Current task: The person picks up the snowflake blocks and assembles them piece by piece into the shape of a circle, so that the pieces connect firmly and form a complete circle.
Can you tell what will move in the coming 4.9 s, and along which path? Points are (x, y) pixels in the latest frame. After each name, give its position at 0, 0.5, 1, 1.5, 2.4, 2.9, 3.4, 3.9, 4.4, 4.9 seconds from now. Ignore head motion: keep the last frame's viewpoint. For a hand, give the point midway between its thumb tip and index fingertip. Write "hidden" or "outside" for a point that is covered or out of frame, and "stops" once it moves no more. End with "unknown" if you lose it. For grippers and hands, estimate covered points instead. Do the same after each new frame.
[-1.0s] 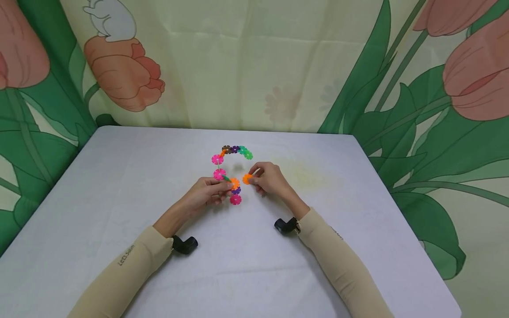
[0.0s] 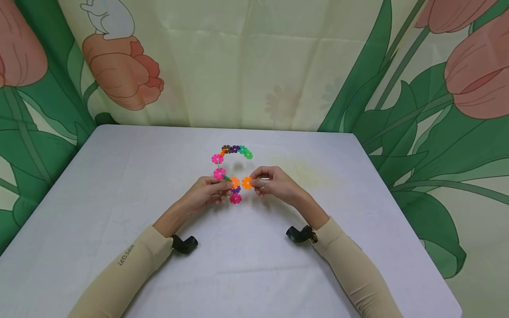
multicolored snowflake block chain: (224, 152) (224, 154) (224, 154) (224, 155) (223, 155) (228, 157) (233, 152) stops
orange snowflake block: (247, 183) (245, 182) (244, 183) (243, 182) (240, 183) (239, 179) stops
right hand: (252, 183) (250, 182) (249, 183) (248, 184) (246, 185) (244, 181) (242, 183) (242, 194) (237, 187) (239, 189)

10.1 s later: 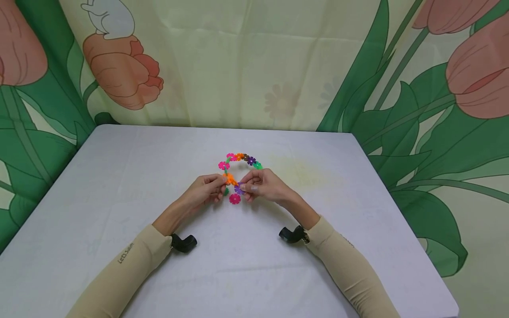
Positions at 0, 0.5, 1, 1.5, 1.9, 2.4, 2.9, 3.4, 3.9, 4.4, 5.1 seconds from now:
orange snowflake block: (234, 182) (233, 178) (231, 178) (230, 179) (226, 173) stops
purple snowflake block: (239, 189) (238, 185) (236, 184) (235, 185) (232, 180) stops
pink snowflake block: (235, 199) (235, 199) (235, 199) (235, 199) (235, 199) (235, 199) (237, 198) (238, 194) (242, 184) (241, 181) (240, 180)
left hand: (230, 183) (237, 192) (237, 193) (236, 192) (233, 188) stops
right hand: (243, 188) (242, 184) (239, 184) (238, 185) (240, 184) (236, 202) (239, 201) (243, 198) (246, 188) (245, 186) (244, 184)

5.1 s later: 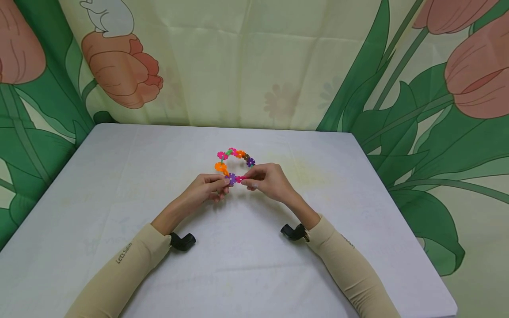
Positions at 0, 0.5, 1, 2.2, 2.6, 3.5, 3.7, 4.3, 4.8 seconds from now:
teal green snowflake block: hidden hidden hidden (223, 191) (223, 190) (234, 189) (239, 186) (245, 178) (245, 177)
right hand: (244, 183) (243, 183) (241, 185) (230, 190) (225, 193) (238, 191) (243, 188) (248, 179) (248, 178)

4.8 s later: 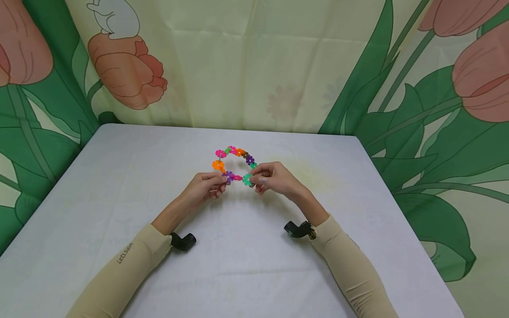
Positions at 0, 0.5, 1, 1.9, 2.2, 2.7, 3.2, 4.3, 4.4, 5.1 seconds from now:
orange snowflake block: (223, 171) (224, 172) (225, 172) (224, 175) (224, 175) (224, 176) (224, 176) (225, 176) (224, 176) (221, 160)
purple snowflake block: (229, 178) (230, 178) (231, 178) (230, 181) (230, 181) (230, 182) (231, 183) (231, 183) (230, 182) (224, 166)
pink snowflake block: (238, 178) (238, 178) (239, 179) (239, 182) (239, 182) (239, 183) (238, 183) (239, 183) (238, 183) (231, 168)
teal green snowflake block: (248, 179) (247, 180) (247, 180) (247, 183) (247, 183) (247, 184) (247, 184) (246, 185) (245, 185) (239, 172)
right hand: (252, 180) (252, 180) (251, 181) (251, 183) (251, 183) (251, 184) (252, 185) (251, 185) (250, 185) (243, 174)

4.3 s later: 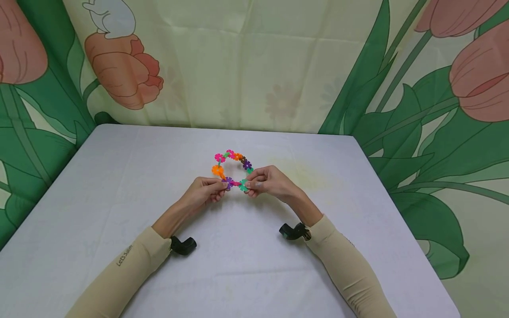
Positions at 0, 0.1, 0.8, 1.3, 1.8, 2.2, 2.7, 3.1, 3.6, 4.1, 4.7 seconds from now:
multicolored snowflake block chain: (238, 157) (238, 155) (238, 149) (239, 145) (244, 146) (241, 145) (241, 145) (242, 143) (244, 147) (245, 149) (253, 156)
orange snowflake block: (222, 177) (221, 177) (217, 160) (218, 158) (220, 159) (216, 159) (216, 160) (215, 159) (216, 161) (217, 161) (225, 168)
purple snowflake block: (228, 184) (227, 183) (221, 167) (221, 165) (223, 167) (220, 165) (219, 166) (218, 165) (218, 168) (219, 168) (228, 174)
pink snowflake block: (236, 184) (235, 184) (228, 169) (229, 168) (230, 169) (228, 168) (227, 167) (226, 167) (226, 170) (227, 171) (234, 176)
teal green snowflake block: (243, 185) (242, 185) (236, 173) (237, 171) (238, 173) (236, 170) (236, 170) (234, 170) (234, 173) (234, 173) (242, 179)
left hand: (229, 188) (229, 188) (235, 177) (236, 175) (237, 177) (236, 175) (235, 175) (234, 174) (234, 177) (235, 178) (229, 177)
right hand: (248, 186) (247, 186) (239, 174) (259, 161) (256, 164) (252, 162) (251, 162) (252, 164) (251, 169) (251, 170) (259, 176)

